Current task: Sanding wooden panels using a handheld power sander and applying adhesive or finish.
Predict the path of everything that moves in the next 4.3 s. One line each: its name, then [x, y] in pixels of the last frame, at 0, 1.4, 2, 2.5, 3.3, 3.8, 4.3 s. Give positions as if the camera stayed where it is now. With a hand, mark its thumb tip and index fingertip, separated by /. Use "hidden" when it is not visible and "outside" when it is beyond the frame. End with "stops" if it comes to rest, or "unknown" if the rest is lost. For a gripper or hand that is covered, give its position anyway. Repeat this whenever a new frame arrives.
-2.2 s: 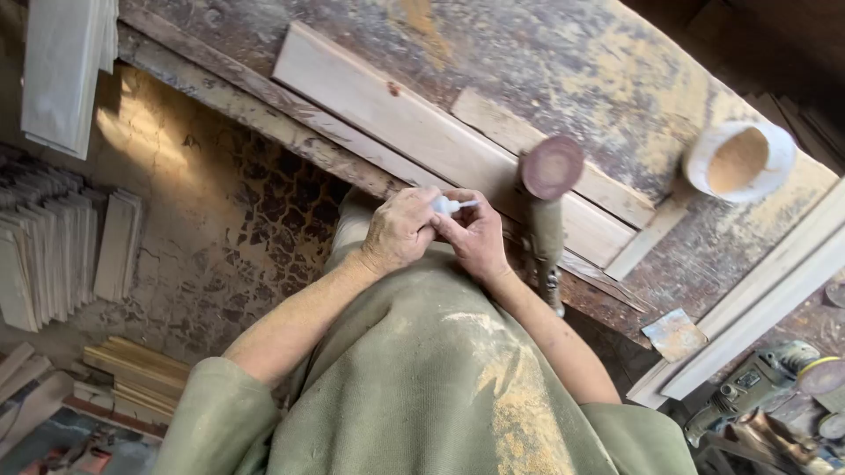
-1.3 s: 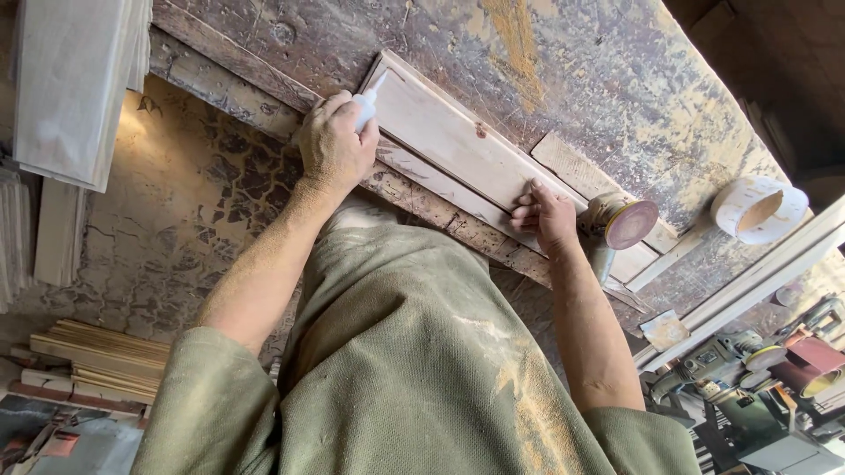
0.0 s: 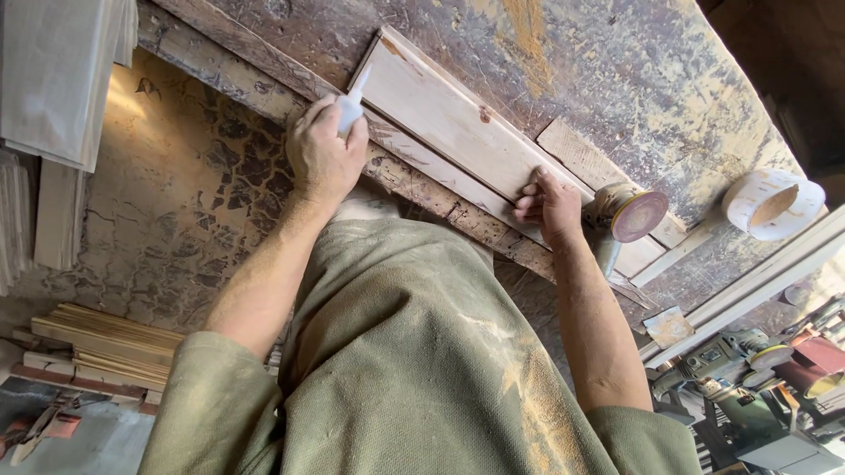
small white glue bottle: [347, 112] [476, 228] [676, 314] [686, 308] stops
olive power sander with yellow-rimmed disc: [610, 231] [610, 231] [610, 231] [610, 231] [592, 251] [508, 240] [607, 298]
left hand: [356, 119]/[341, 105] [472, 237]/[481, 211] [508, 273]/[504, 245] [454, 274]/[436, 268] [449, 268]/[436, 225] [472, 316]/[460, 286] [549, 350]/[530, 322]
right hand: [543, 170]/[530, 190] [488, 232]/[488, 206] [666, 302]/[683, 303] [656, 313]/[687, 320] [563, 288]/[589, 239] [503, 307]/[520, 255] [610, 333]/[599, 303]

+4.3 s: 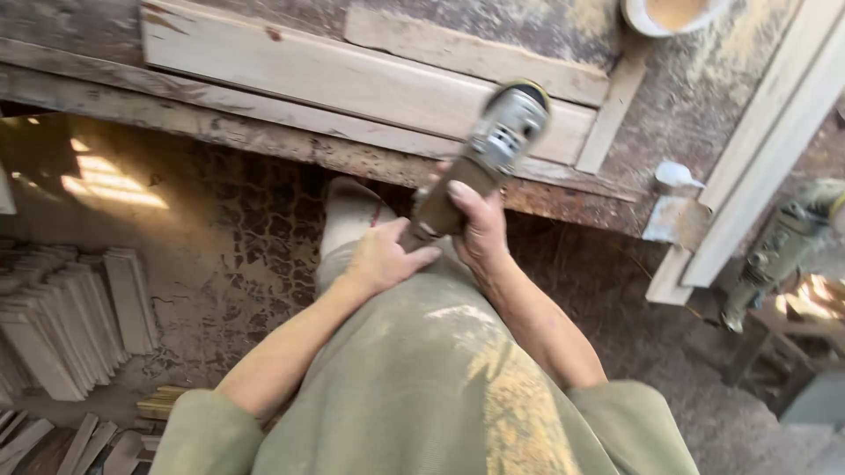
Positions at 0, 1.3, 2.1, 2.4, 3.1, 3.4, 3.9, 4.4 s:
olive power sander with yellow-rimmed disc: [478, 165] [276, 99] [290, 106] [266, 106] [361, 127] [499, 162] [423, 138] [128, 91]
left hand: [438, 253]/[418, 231] [242, 191]/[264, 211] [250, 194]/[279, 216] [247, 204]/[259, 220] [325, 211]/[328, 232] [445, 227]/[434, 225] [374, 207]/[366, 209] [146, 189]/[191, 209]
right hand: [456, 190]/[449, 165] [231, 111]/[245, 108] [245, 118]/[254, 118] [223, 120]/[236, 116] [342, 151]/[343, 136] [487, 180]/[478, 166] [409, 151]/[399, 140] [91, 115]/[118, 95]

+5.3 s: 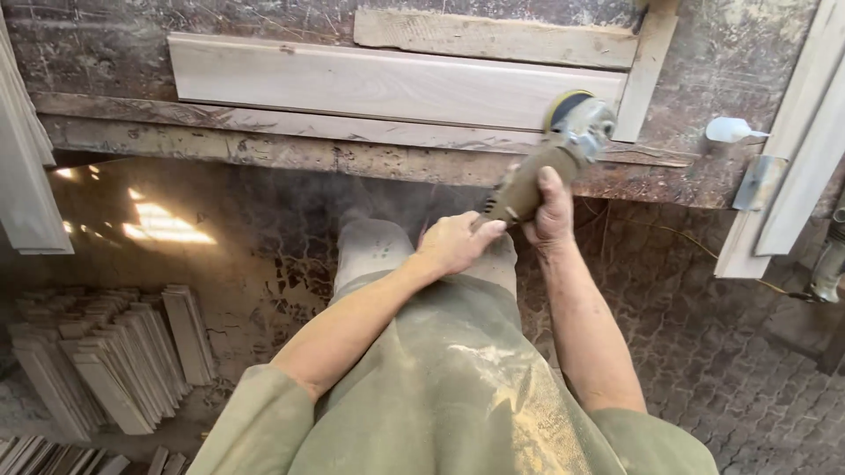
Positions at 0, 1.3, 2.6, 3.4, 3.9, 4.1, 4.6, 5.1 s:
olive power sander with yellow-rimmed disc: [552, 161] [554, 164] [430, 169] [271, 141] [184, 139] [302, 168] [527, 274] [506, 206]
pale wooden panel with a knot: [396, 83] [396, 83] [396, 83] [396, 83] [396, 83] [396, 83] [391, 91] [345, 149]
left hand: [504, 227]/[483, 230] [505, 230]/[484, 236] [391, 249]/[391, 249] [262, 227]/[278, 246] [233, 256]/[229, 253] [300, 274]/[309, 262] [336, 91]/[323, 41] [306, 150]/[288, 152]
right hand: [545, 172]/[526, 159] [546, 179]/[528, 171] [405, 193]/[401, 184] [214, 166]/[221, 155] [99, 234]/[145, 153] [203, 296]/[244, 167] [475, 312]/[498, 287] [471, 252]/[486, 226]

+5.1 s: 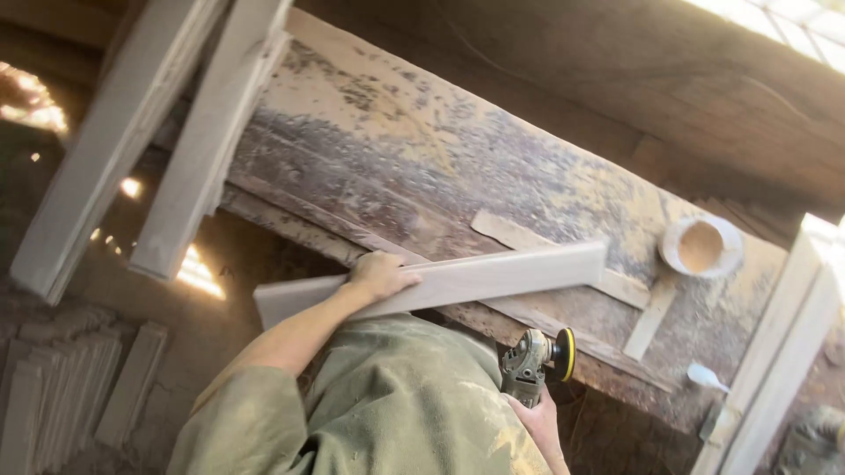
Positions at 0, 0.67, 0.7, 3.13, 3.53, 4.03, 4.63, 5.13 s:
olive power sander with yellow-rimmed disc: [531, 367] [452, 311] [451, 311] [666, 350] stops
pale wooden panel with a knot: [436, 284] [209, 116] [208, 114] hidden hidden hidden hidden hidden
plain pale wooden panel: [786, 383] [786, 383] [786, 383] [801, 376] [826, 380] [543, 228] [478, 243] [467, 244]
left hand: [420, 280]/[401, 273] [209, 149]/[178, 140] [216, 148]/[174, 124] unknown
right hand: [507, 397]/[520, 379] [431, 339]/[444, 330] [428, 339]/[441, 330] [738, 436]/[788, 462] [745, 452]/[808, 469] [596, 403]/[630, 361] [548, 326]/[565, 306] [510, 284]/[536, 261]

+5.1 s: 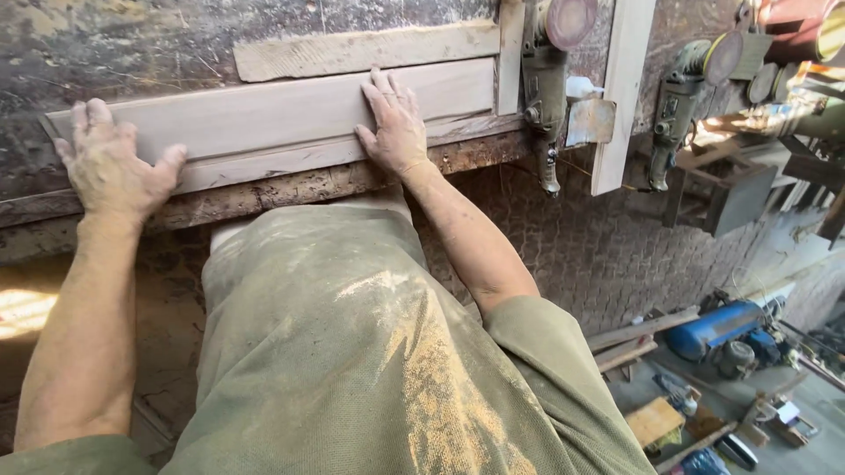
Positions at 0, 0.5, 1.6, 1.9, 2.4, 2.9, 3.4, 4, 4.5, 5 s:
olive power sander with yellow-rimmed disc: [545, 82] [545, 82] [370, 125] [234, 180] [109, 202] [375, 159] [395, 137] [139, 206] [417, 146] [434, 149]
plain pale wooden panel: [271, 116] [309, 118] stops
left hand: [172, 148]/[121, 132] [251, 174]/[215, 174] [381, 250]/[366, 238] [292, 285]/[281, 265] [170, 290]/[202, 285] [381, 239]/[373, 245] [383, 220]/[368, 223] [191, 290]/[219, 289] [405, 223]/[395, 230] [419, 225]/[401, 228]
right hand: [357, 129]/[366, 81] [479, 143]/[508, 116] [356, 208]/[327, 149] [204, 241]/[207, 202] [95, 250]/[109, 222] [375, 188]/[366, 173] [387, 169]/[374, 162] [144, 250]/[147, 221] [415, 173]/[405, 159] [434, 176]/[416, 169]

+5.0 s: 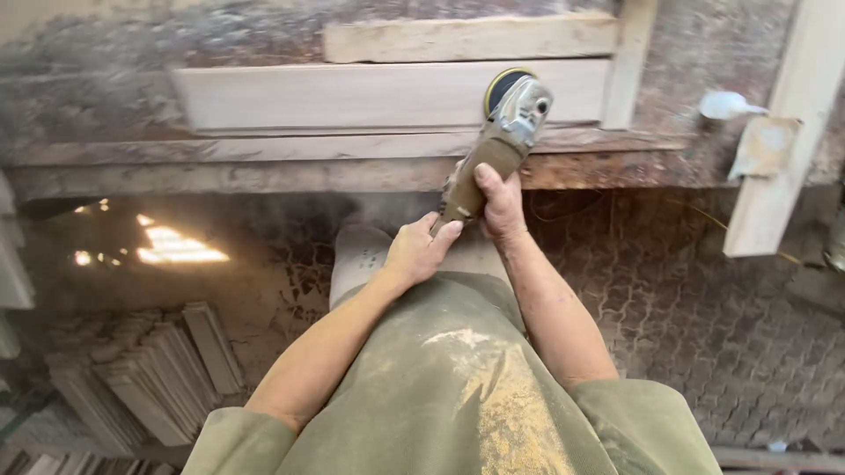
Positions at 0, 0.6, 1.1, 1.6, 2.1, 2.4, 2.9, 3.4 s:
olive power sander with yellow-rimmed disc: [499, 145] [208, 173] [515, 157] [422, 162] [181, 160] [370, 150] [574, 181] [629, 222]
left hand: [459, 225]/[444, 227] [232, 257]/[261, 267] [474, 233]/[459, 230] [393, 240]/[388, 243] [210, 245]/[246, 256] [361, 236]/[360, 249] [518, 266]/[499, 251] [360, 144]/[324, 108]
right hand: [480, 168]/[467, 160] [194, 214]/[211, 190] [496, 181]/[487, 165] [404, 188]/[399, 177] [174, 199]/[198, 174] [349, 180]/[349, 168] [571, 203]/[550, 165] [579, 273]/[596, 188]

